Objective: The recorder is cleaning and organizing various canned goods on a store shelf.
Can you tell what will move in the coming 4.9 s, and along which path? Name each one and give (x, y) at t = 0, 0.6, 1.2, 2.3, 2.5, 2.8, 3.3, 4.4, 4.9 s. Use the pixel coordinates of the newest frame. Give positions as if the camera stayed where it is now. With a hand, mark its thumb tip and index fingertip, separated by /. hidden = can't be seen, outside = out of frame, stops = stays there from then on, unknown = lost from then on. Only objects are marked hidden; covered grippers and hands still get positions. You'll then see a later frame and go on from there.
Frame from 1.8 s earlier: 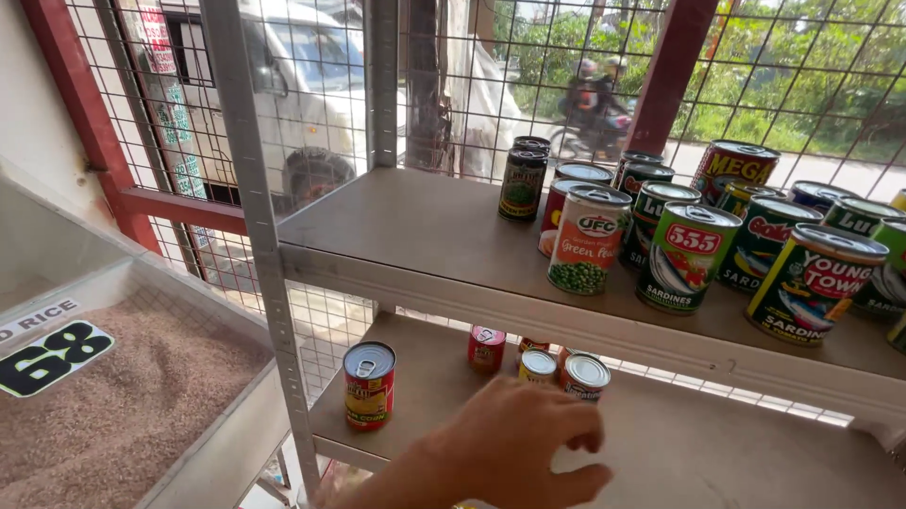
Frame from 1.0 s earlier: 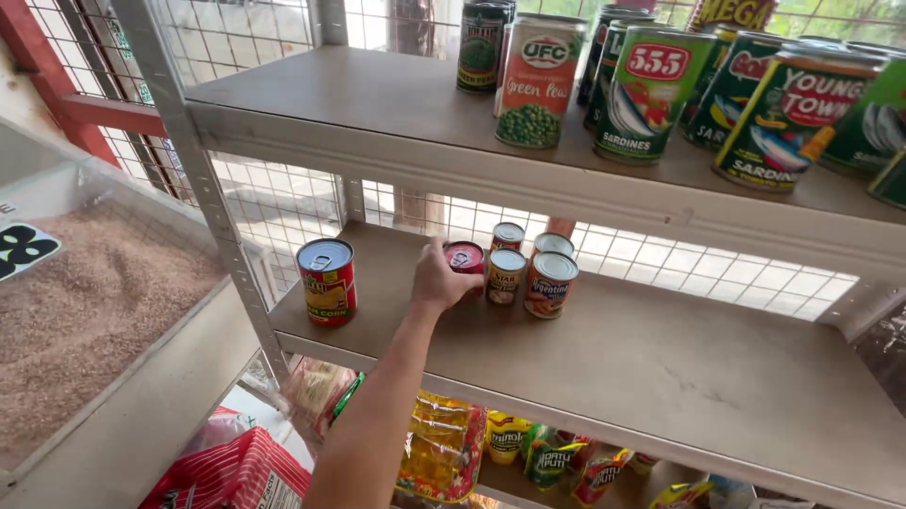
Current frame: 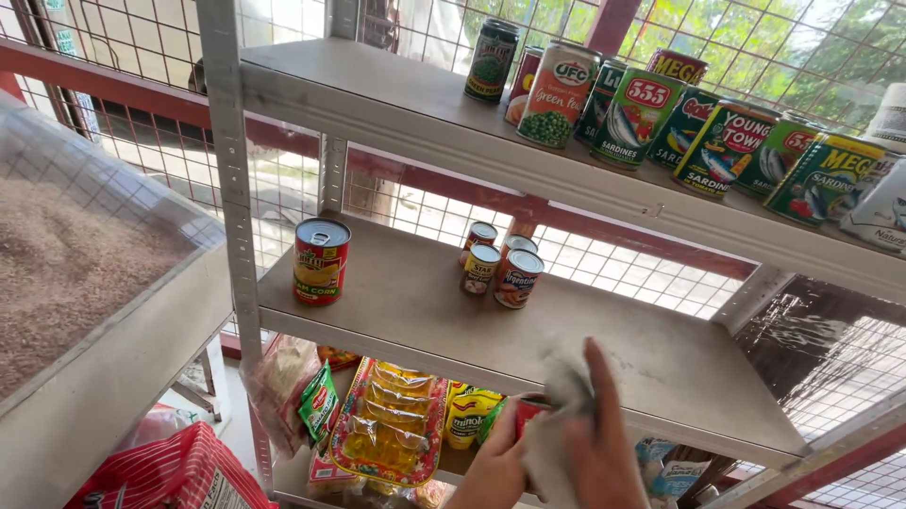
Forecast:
red pull-tab can: (529, 421) (517, 455) (511, 448) (502, 443) hidden hidden hidden hidden hidden
white and gray cleaning cloth: (558, 431) (547, 447) (552, 442) (530, 427) (521, 434) (519, 428) (511, 426) (520, 445) (521, 455)
left hand: (534, 425)/(534, 400) (492, 395)/(536, 399) (482, 387)/(517, 392) (469, 387)/(502, 384) (461, 386)/(500, 384) (464, 389)/(504, 393) (475, 398)/(483, 389) (474, 383)/(526, 404) (486, 387)/(532, 415)
right hand: (533, 480)/(552, 423) (524, 440)/(542, 396) (525, 427)/(552, 392) (502, 449)/(527, 398) (503, 472)/(515, 400) (497, 441)/(523, 396) (496, 448)/(531, 403) (503, 457)/(531, 409) (513, 456)/(530, 413)

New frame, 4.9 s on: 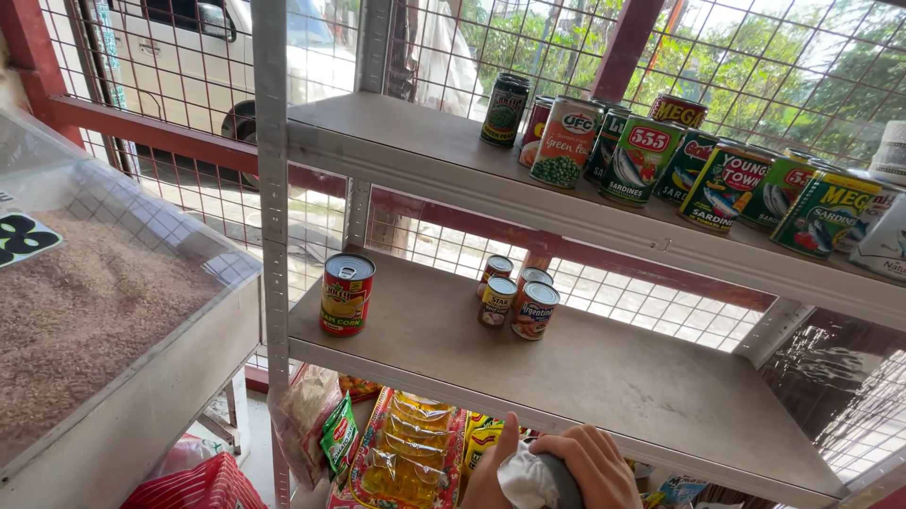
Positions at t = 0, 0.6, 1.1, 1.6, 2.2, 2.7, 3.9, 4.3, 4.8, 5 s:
red pull-tab can: hidden hidden hidden outside (498, 505) (511, 473) (507, 478) (520, 479) (515, 485) (513, 487)
white and gray cleaning cloth: (535, 479) (535, 460) (544, 465) (536, 464) (518, 462) (554, 467) (550, 469) (564, 472) (514, 474) (542, 464)
left hand: (500, 413)/(546, 443) (515, 440)/(542, 445) (512, 419)/(548, 437) (505, 415)/(539, 442) (488, 403)/(520, 435) (485, 398)/(528, 430) (493, 408)/(550, 437) (496, 413)/(559, 441) (474, 402)/(535, 424) (481, 409)/(539, 430)
right hand: (527, 480)/(543, 438) (518, 473)/(537, 436) (527, 474)/(543, 430) (515, 469)/(536, 424) (511, 477)/(522, 423) (531, 467)/(552, 427) (532, 490)/(557, 436) (541, 482)/(555, 428) (526, 493)/(537, 422) (537, 481)/(543, 411)

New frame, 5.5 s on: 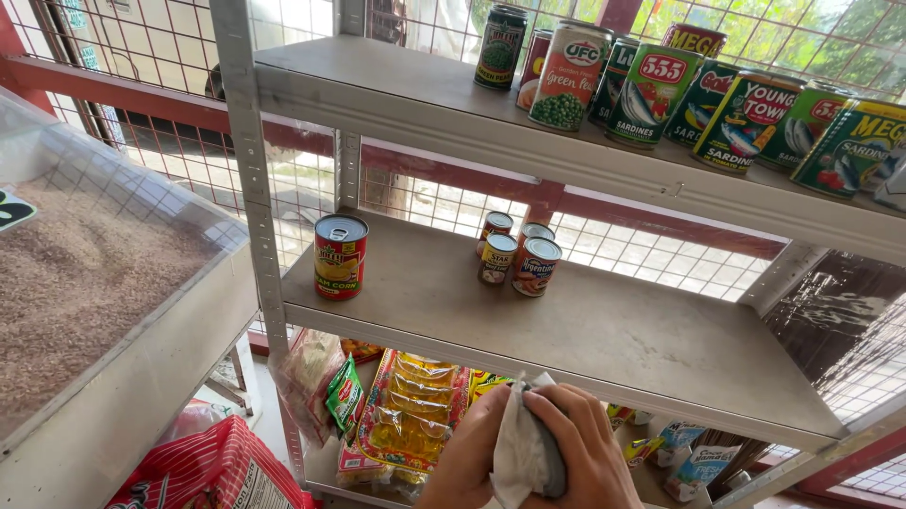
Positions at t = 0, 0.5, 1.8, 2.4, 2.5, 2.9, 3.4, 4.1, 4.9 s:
red pull-tab can: (522, 456) (528, 459) (518, 401) (522, 427) (523, 427) (526, 430) (513, 430) (499, 424) (499, 420)
white and gray cleaning cloth: (525, 445) (569, 424) (570, 424) (555, 430) (560, 426) (567, 428) (551, 436) (537, 431) (536, 414)
left hand: (515, 392)/(539, 392) (521, 397)/(554, 403) (508, 389)/(512, 359) (505, 386)/(527, 372) (506, 386)/(529, 373) (507, 386)/(533, 378) (497, 383)/(531, 378) (466, 373)/(513, 373) (480, 375)/(515, 373)
right hand: (524, 469)/(541, 394) (566, 430)/(576, 384) (557, 432)/(567, 382) (537, 443)/(552, 366) (545, 447)/(549, 372) (557, 446)/(553, 377) (547, 456)/(546, 382) (505, 459)/(536, 371) (502, 435)/(537, 354)

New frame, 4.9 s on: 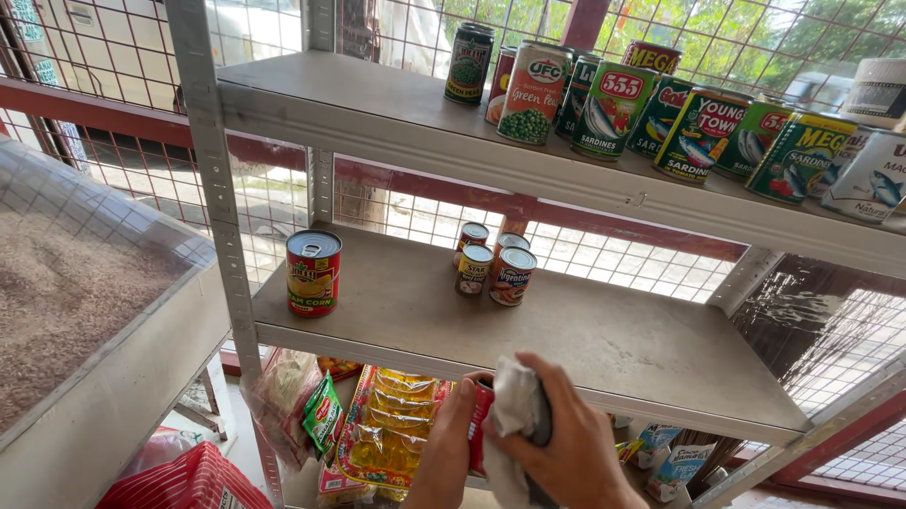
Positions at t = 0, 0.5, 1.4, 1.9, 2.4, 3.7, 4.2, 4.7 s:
red pull-tab can: (481, 424) (479, 434) (489, 425) (490, 428) (490, 431) (488, 451) hidden hidden
white and gray cleaning cloth: (517, 417) (510, 429) (528, 417) (497, 439) (522, 431) (522, 430) (498, 418) (507, 425)
left hand: (461, 380)/(496, 377) (463, 382)/(502, 383) (450, 381)/(502, 377) (441, 383)/(495, 383) (482, 397)/(507, 385) (491, 408)/(522, 401) (491, 401)/(523, 396) (480, 406)/(512, 390)
right hand: (484, 439)/(516, 357) (500, 452)/(524, 365) (505, 442)/(539, 357) (499, 460)/(498, 387) (530, 447)/(522, 389) (509, 443)/(523, 389) (491, 436)/(531, 359) (496, 461)/(515, 358)

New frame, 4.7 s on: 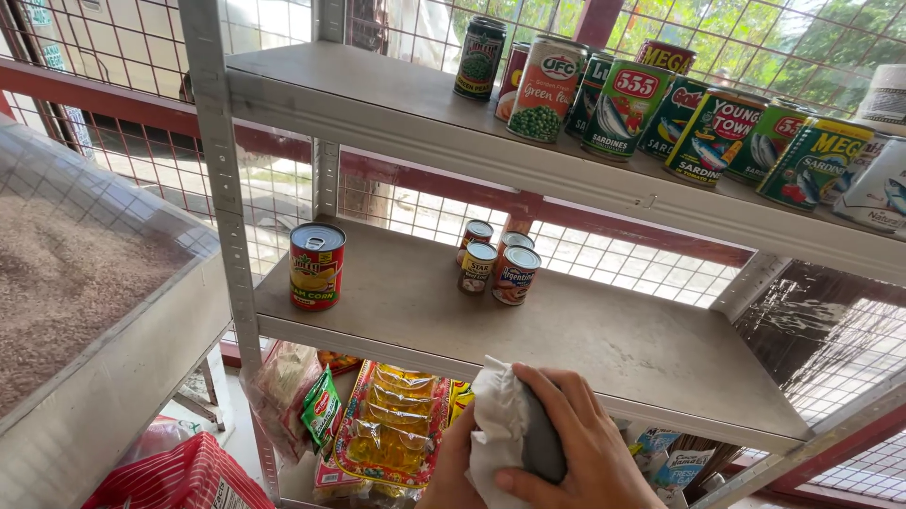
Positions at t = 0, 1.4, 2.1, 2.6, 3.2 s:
red pull-tab can: hidden (538, 421) (538, 442) (536, 436) (496, 440)
white and gray cleaning cloth: (512, 431) (580, 428) (580, 425) (569, 430) (529, 440)
left hand: (484, 411)/(516, 396) (525, 423)/(528, 384) (509, 412)/(531, 397) (518, 416)/(529, 400) (491, 394)/(526, 397)
right hand: (500, 468)/(522, 364) (554, 424)/(575, 374) (548, 420)/(570, 376) (547, 430)/(571, 380) (526, 445)/(543, 383)

